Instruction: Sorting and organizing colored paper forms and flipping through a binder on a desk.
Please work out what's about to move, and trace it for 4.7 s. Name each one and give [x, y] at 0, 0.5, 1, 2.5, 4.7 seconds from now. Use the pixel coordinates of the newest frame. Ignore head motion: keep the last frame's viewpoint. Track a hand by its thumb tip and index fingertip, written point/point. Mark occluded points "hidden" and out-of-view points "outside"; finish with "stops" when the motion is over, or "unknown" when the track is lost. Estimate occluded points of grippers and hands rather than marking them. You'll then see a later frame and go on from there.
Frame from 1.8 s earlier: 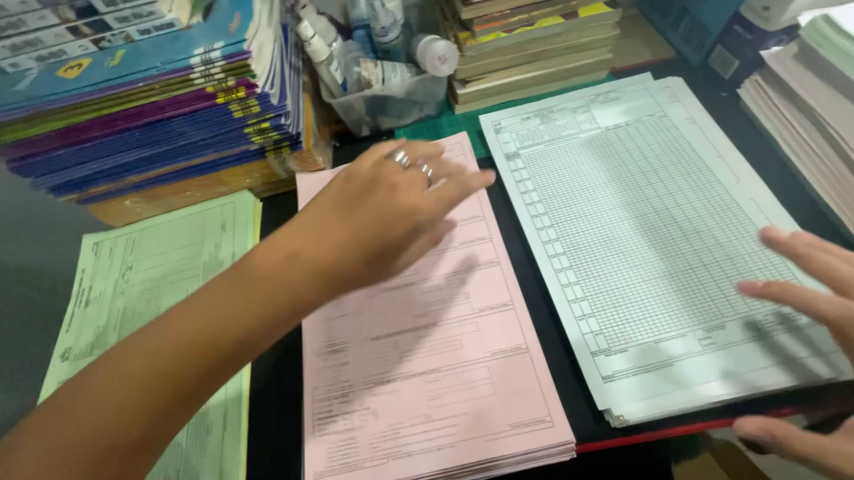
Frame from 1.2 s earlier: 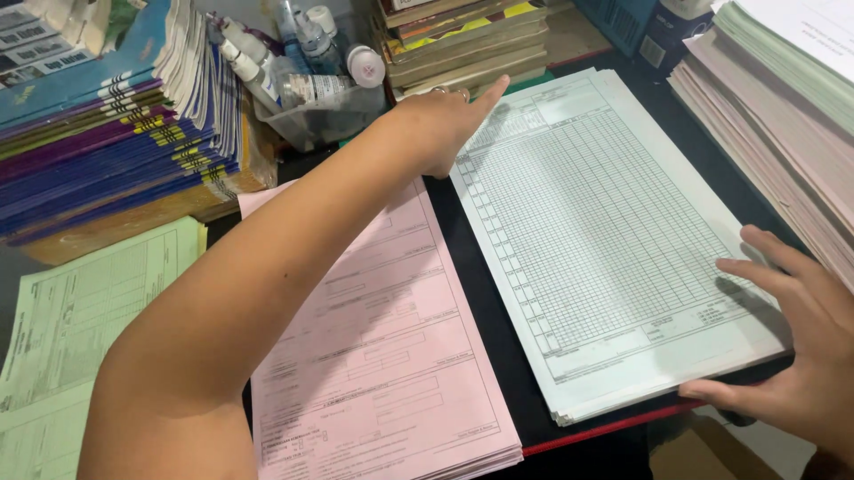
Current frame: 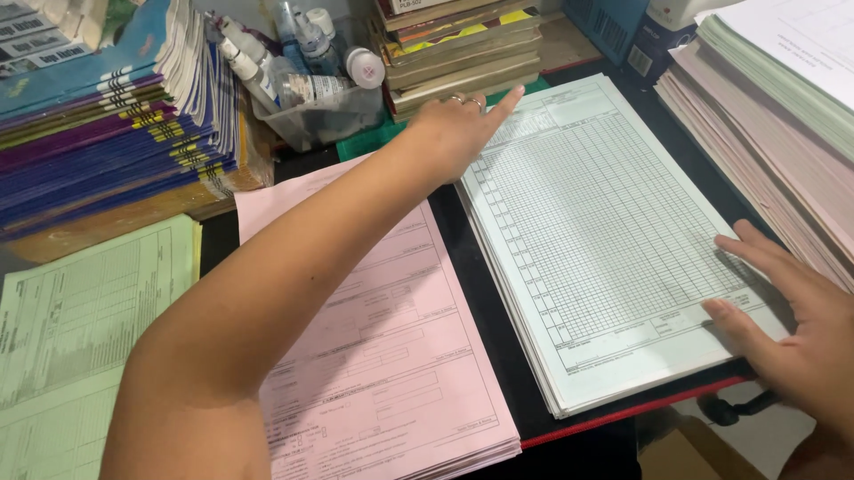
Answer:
left hand: [443, 147]/[521, 87] [273, 284]/[295, 219] [219, 275]/[229, 234] [226, 273]/[245, 231] [274, 267]/[277, 219]
right hand: [709, 307]/[720, 236] [665, 347]/[674, 275] [430, 256]/[421, 223] [428, 261]/[409, 239] outside

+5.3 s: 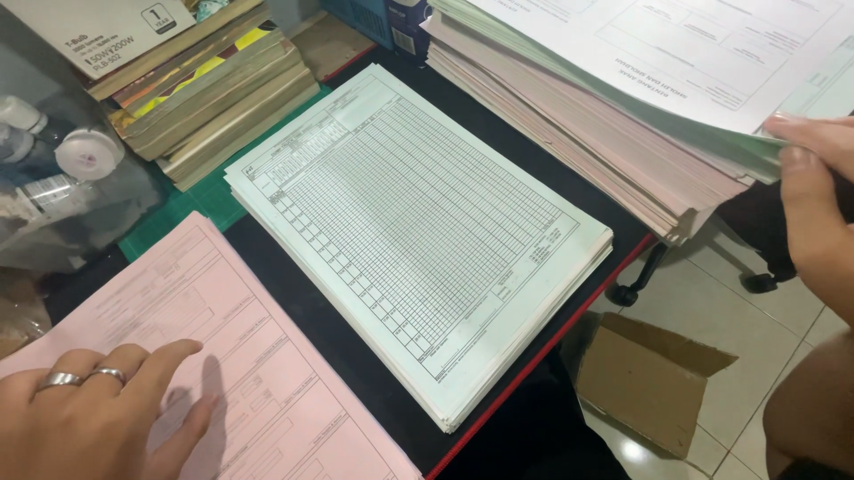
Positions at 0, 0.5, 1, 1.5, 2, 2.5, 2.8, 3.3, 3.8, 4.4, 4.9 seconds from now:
white printed form sheet: [681, 43] [672, 59] [459, 188] [327, 223] [185, 280] [243, 297] [238, 304] [261, 303] [300, 298] [452, 173] [513, 98]
pale blue grid form sheet: [817, 87] [749, 153] [637, 263] [449, 386] [353, 440] [340, 445] outside outside outside [311, 343] [351, 273]
green printed form sheet: hidden hidden [680, 146] [435, 116] [295, 470] [276, 444] [267, 467] [266, 470] outside outside outside
left hand: [206, 402]/[177, 353] [216, 355]/[195, 317] [321, 213]/[366, 228] [277, 239]/[306, 246] [113, 375]/[128, 339] [20, 379]/[74, 334] [52, 386]/[56, 348] [9, 382]/[34, 331] outside [138, 312]/[51, 269] [320, 174]/[306, 84]
right hand: [801, 138]/[779, 117] [760, 189]/[740, 170] [533, 476]/[484, 374] [504, 225]/[502, 135] [301, 247]/[287, 216] [294, 216]/[316, 227] [303, 206]/[311, 204] [293, 215]/[302, 212] [297, 203]/[292, 173] [488, 88]/[469, 92] [556, 24]/[548, 42]

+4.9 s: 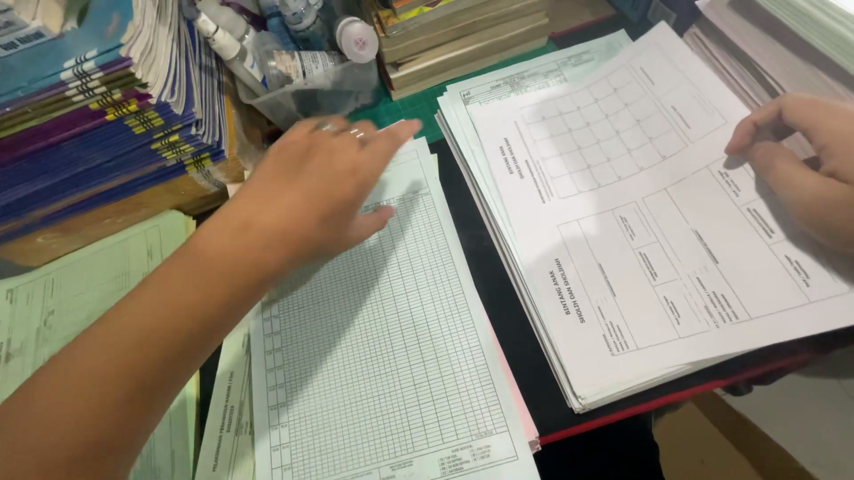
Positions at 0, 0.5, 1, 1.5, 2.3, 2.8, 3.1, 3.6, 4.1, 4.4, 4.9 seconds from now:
white printed form sheet: [647, 207] [596, 214] [599, 228] [596, 239] [589, 221] [587, 214] [581, 212] [572, 206] stops
pale blue grid form sheet: [380, 333] [380, 333] [380, 333] [380, 333] [380, 333] [380, 333] [380, 333] [380, 333] [206, 390] [84, 448] [218, 459]
left hand: [385, 213]/[410, 118] [448, 184]/[496, 41] [449, 159]/[502, 36] [447, 169]/[463, 98] [441, 171]/[477, 96] [565, 59]/[547, 62] [522, 71]/[538, 77] [484, 99]/[494, 95] outside outside outside
right hand: [755, 147]/[730, 164] [687, 325]/[704, 174] [699, 380]/[714, 192] [693, 357]/[685, 200] [687, 294]/[671, 202] [689, 384]/[721, 207] [684, 365]/[716, 206] [671, 361]/[717, 220] outside/[329, 451] outside outside

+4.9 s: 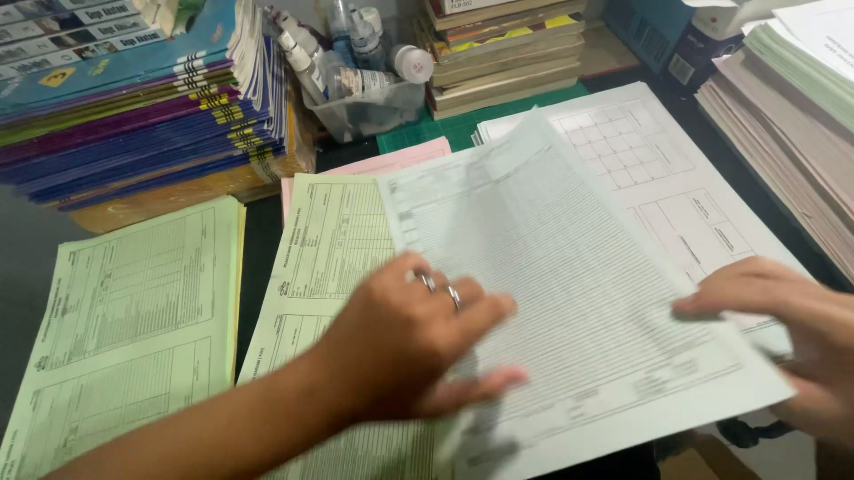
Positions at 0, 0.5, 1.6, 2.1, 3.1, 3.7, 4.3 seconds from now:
pale blue grid form sheet: [567, 293] [653, 250] [656, 239] [636, 244] [613, 239] stops
green printed form sheet: [327, 293] [327, 293] [327, 293] [327, 293] [327, 293] [330, 337] [284, 332]
left hand: [523, 374]/[500, 310] [416, 146]/[453, 126] [473, 159]/[541, 86] [475, 155]/[548, 96] [455, 220]/[509, 137] outside/[381, 447] outside/[350, 461]
right hand: [708, 367]/[684, 301] [818, 279]/[818, 246] [742, 318]/[778, 225] [701, 405]/[729, 243] [702, 397]/[721, 238] [576, 435]/[555, 324] [380, 182]/[374, 198]

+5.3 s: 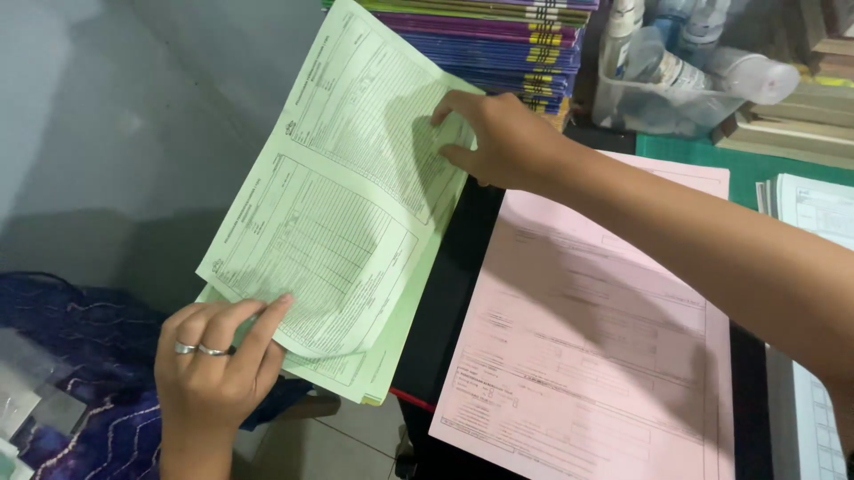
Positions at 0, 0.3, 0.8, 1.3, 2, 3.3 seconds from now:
green printed form sheet: [350, 187] [334, 223] [332, 239] [337, 244] [347, 237] [363, 229]
left hand: [257, 316]/[287, 300] [224, 347]/[258, 329] [247, 361]/[258, 329] [200, 219]/[212, 207] [248, 223]/[241, 204] [315, 180]/[293, 131]
right hand: [443, 154]/[438, 127] [414, 161]/[407, 142] [419, 166]/[418, 144] [456, 217]/[489, 223] [465, 210]/[477, 202] [503, 315]/[494, 309]

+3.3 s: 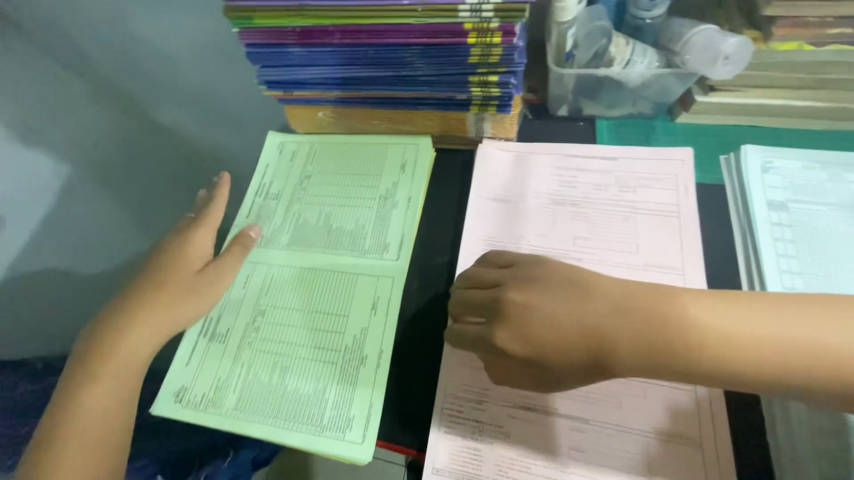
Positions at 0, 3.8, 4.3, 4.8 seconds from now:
right hand: [478, 348]/[469, 342] [831, 473]/outside [835, 474]/outside [826, 473]/outside

